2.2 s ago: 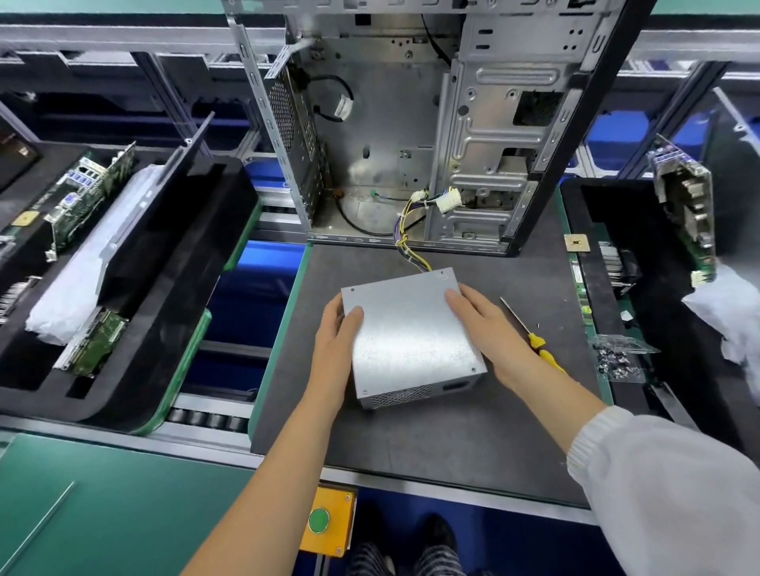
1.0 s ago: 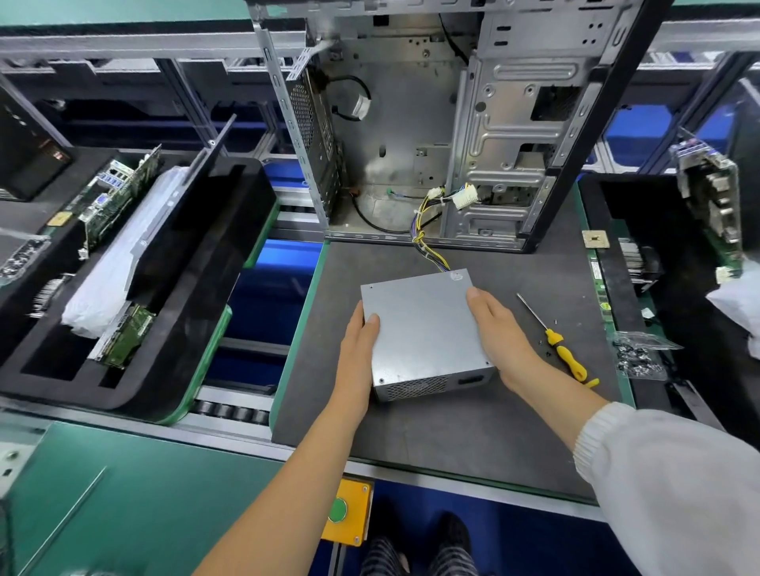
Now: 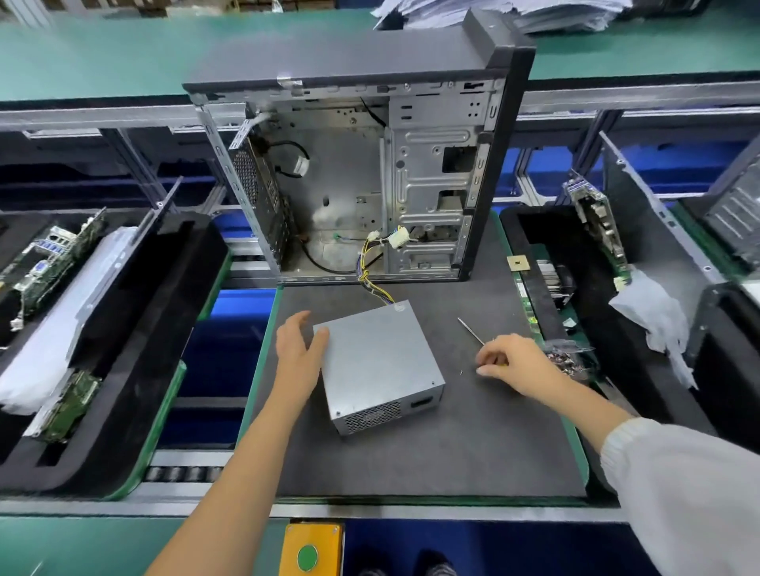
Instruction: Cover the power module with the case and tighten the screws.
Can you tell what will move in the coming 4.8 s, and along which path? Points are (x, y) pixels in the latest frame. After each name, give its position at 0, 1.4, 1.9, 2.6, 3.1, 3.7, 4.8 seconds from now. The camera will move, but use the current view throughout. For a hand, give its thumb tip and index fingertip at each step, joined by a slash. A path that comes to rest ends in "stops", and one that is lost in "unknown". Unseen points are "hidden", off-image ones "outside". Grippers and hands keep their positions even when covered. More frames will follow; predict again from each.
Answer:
yellow-handled screwdriver: (489, 349) (491, 348) (401, 290) (382, 296) (379, 294) (364, 312) (336, 271)
small screw: hidden hidden (335, 287) (321, 299) (321, 298) (315, 324) (325, 318)
left hand: (322, 328)/(312, 311) (379, 307)/(385, 310) (337, 291)/(332, 308) (323, 295)/(317, 316) (319, 292)/(316, 317) (309, 313)/(312, 342) (331, 336)/(329, 314)
right hand: (478, 374)/(479, 372) (485, 350)/(500, 343) (405, 298)/(397, 295) (385, 304)/(378, 301) (382, 301)/(375, 297) (363, 314)/(358, 315) (340, 269)/(334, 271)

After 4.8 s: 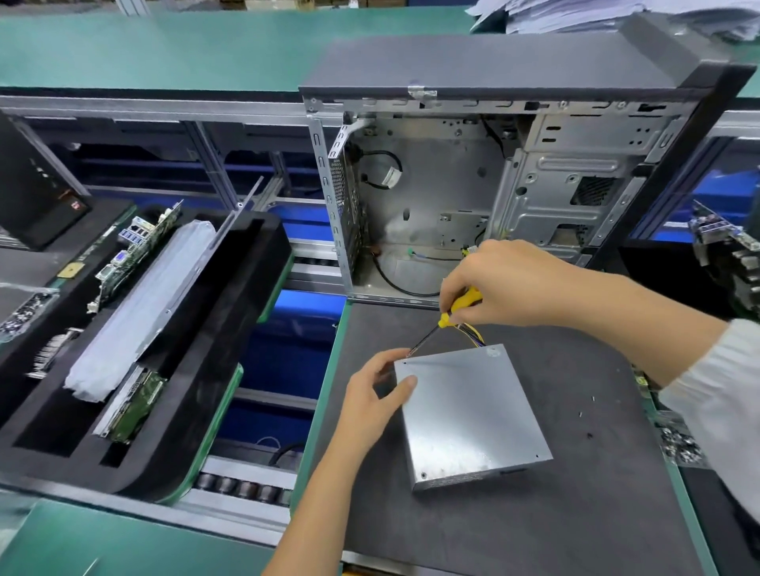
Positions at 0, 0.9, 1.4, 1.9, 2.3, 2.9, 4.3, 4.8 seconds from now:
yellow-handled screwdriver: (446, 318) (439, 323) (432, 323) (419, 320) (416, 321) (411, 318) (420, 323) (408, 316)
left hand: (413, 377)/(412, 352) (409, 367)/(409, 355) (410, 367)/(409, 357) (407, 365)/(408, 358) (409, 358)/(412, 342) (424, 337)/(412, 324) (422, 345)/(410, 342) (412, 340)/(417, 339)
right hand: (445, 313)/(437, 314) (435, 318)/(432, 318) (428, 316)/(424, 313) (398, 310)/(430, 297) (395, 303)/(428, 280) (387, 275)/(412, 269) (410, 304)/(427, 282) (418, 301)/(401, 290)

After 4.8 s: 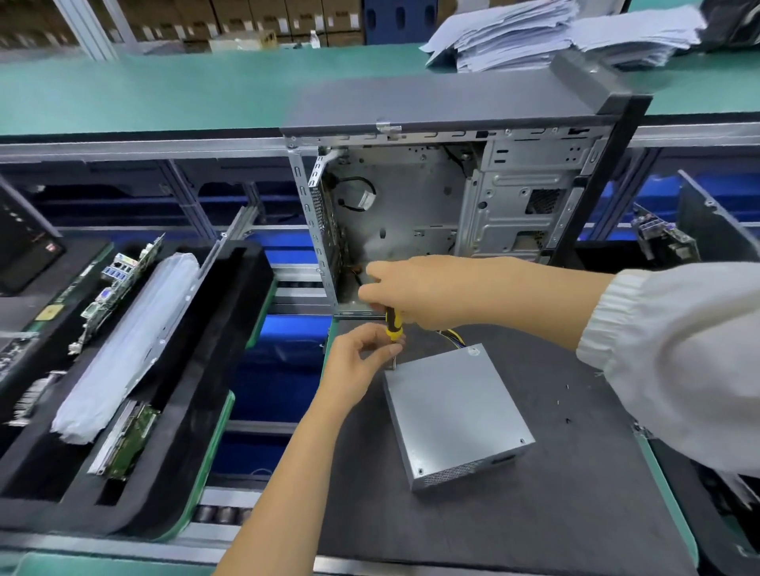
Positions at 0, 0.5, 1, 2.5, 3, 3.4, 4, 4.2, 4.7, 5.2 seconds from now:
yellow-handled screwdriver: (393, 323) (395, 323) (391, 326) (563, 386) (555, 383) (559, 381) (485, 335) (487, 339) (483, 353) (511, 361)
left hand: (399, 346)/(403, 344) (399, 346)/(402, 345) (401, 351)/(399, 336) (482, 365)/(468, 345) (516, 461)/(463, 336) (508, 454)/(465, 340) (510, 452)/(468, 340) (509, 451)/(468, 341) (513, 458)/(471, 348) (472, 358)/(481, 344)
right hand: (401, 309)/(385, 300) (398, 293)/(389, 294) (400, 302)/(394, 296) (558, 398)/(567, 401) (546, 398)/(560, 398) (546, 393)/(565, 396) (472, 341)/(473, 342) (471, 345)/(474, 345) (477, 354)/(478, 350) (492, 364)/(472, 349)

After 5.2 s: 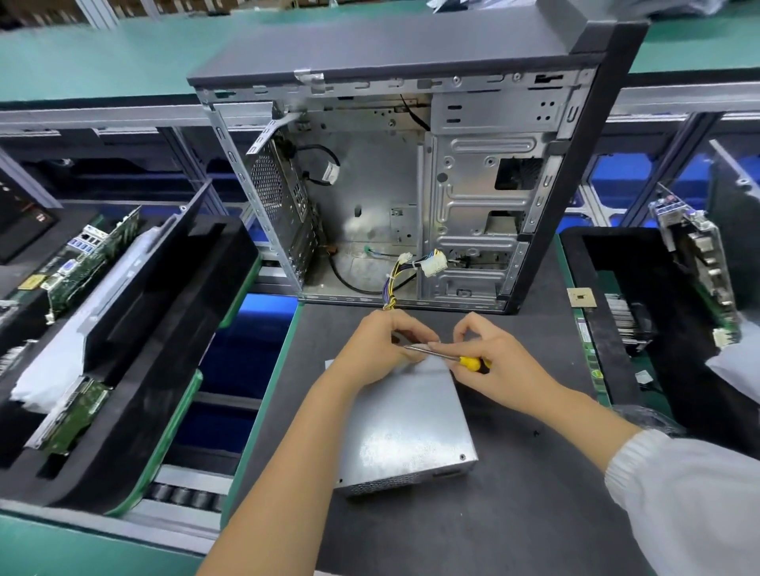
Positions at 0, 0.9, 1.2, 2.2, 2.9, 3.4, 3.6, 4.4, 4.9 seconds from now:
yellow-handled screwdriver: (468, 362) (493, 316) (487, 313) (455, 317) (439, 306) (443, 299) (437, 299) (430, 296) (427, 293)
left hand: (427, 355)/(437, 341) (427, 348)/(435, 341) (428, 347)/(434, 341) (426, 347)/(435, 340) (435, 346)/(434, 341) (439, 332)/(442, 329) (438, 331)/(440, 325) (430, 325)/(437, 334) (430, 326)/(438, 326)
right hand: (447, 364)/(423, 345) (494, 326)/(481, 321) (489, 310)/(478, 307) (468, 287)/(470, 294) (428, 310)/(427, 275) (437, 307)/(429, 276) (424, 275)/(432, 263) (425, 263)/(413, 261) (429, 259)/(423, 255)

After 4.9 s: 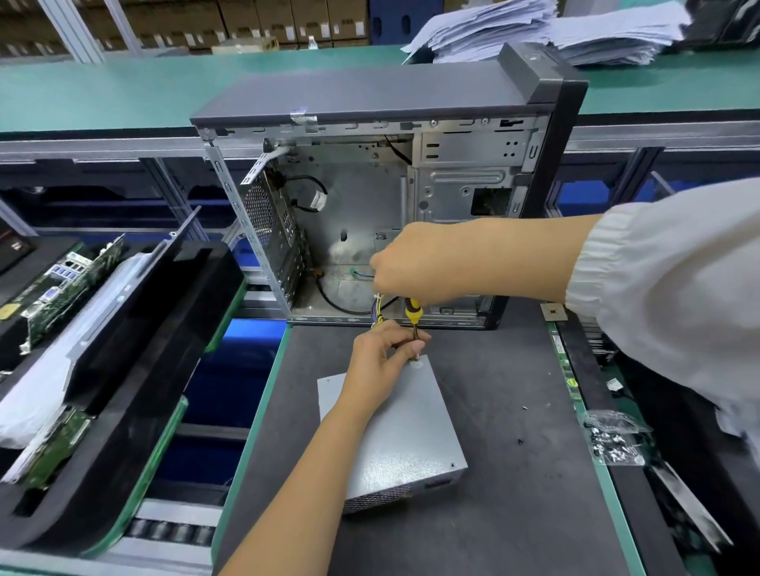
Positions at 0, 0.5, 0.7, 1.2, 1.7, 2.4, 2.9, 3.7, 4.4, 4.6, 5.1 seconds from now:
yellow-handled screwdriver: (413, 310) (416, 311) (422, 314) (418, 311) (420, 311) (421, 313) (421, 312) (405, 310) (423, 312) (445, 335) (528, 384)
left hand: (417, 342)/(424, 341) (418, 342)/(413, 343) (424, 342)/(419, 341) (420, 342)/(422, 347) (420, 343)/(427, 344) (423, 342)/(416, 341) (417, 343)/(422, 351) (414, 341)/(415, 342) (415, 342)/(428, 346) (429, 341)/(443, 343) (414, 364)/(424, 349)
right hand: (415, 278)/(409, 276) (415, 286)/(406, 283) (405, 275)/(423, 276) (381, 281)/(414, 263) (384, 287)/(426, 264) (372, 284)/(428, 265) (381, 281)/(427, 266) (400, 303)/(397, 280) (418, 271)/(429, 270) (454, 310)/(448, 309) (518, 409)/(532, 402)

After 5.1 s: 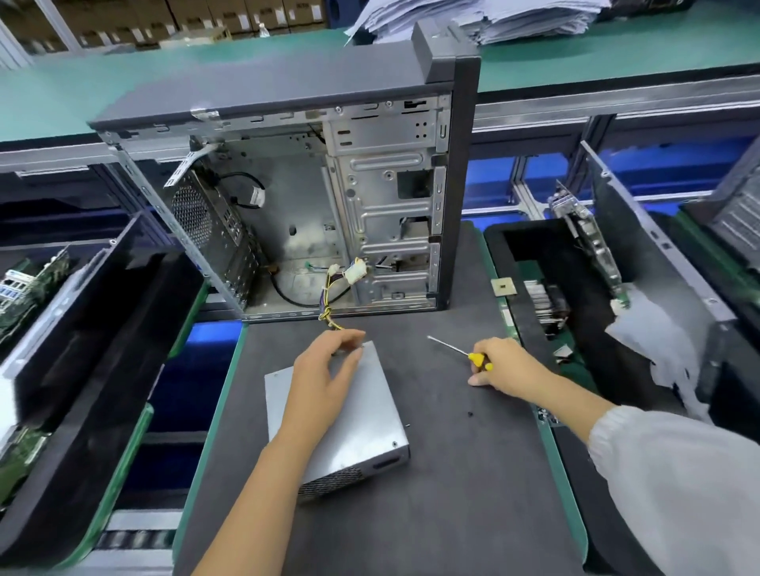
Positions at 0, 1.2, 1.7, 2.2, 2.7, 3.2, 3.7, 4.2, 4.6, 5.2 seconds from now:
yellow-handled screwdriver: (476, 359) (421, 443) (424, 441) (417, 447) (418, 431) (419, 427) (415, 421) (428, 428) (430, 445) (424, 458)
left hand: (357, 352)/(365, 336) (389, 452)/(389, 404) (388, 450)/(388, 403) (388, 453)/(390, 404) (388, 438)/(390, 403) (383, 426)/(391, 408) (369, 419)/(380, 405) stops
right hand: (469, 383)/(480, 376) (393, 444)/(398, 456) (398, 441)/(404, 453) (392, 444)/(399, 456) (390, 441)/(397, 435) (396, 434)/(398, 438) (394, 427)/(395, 434) (388, 430)/(386, 428) (395, 438)/(392, 437) (413, 454)/(404, 448)

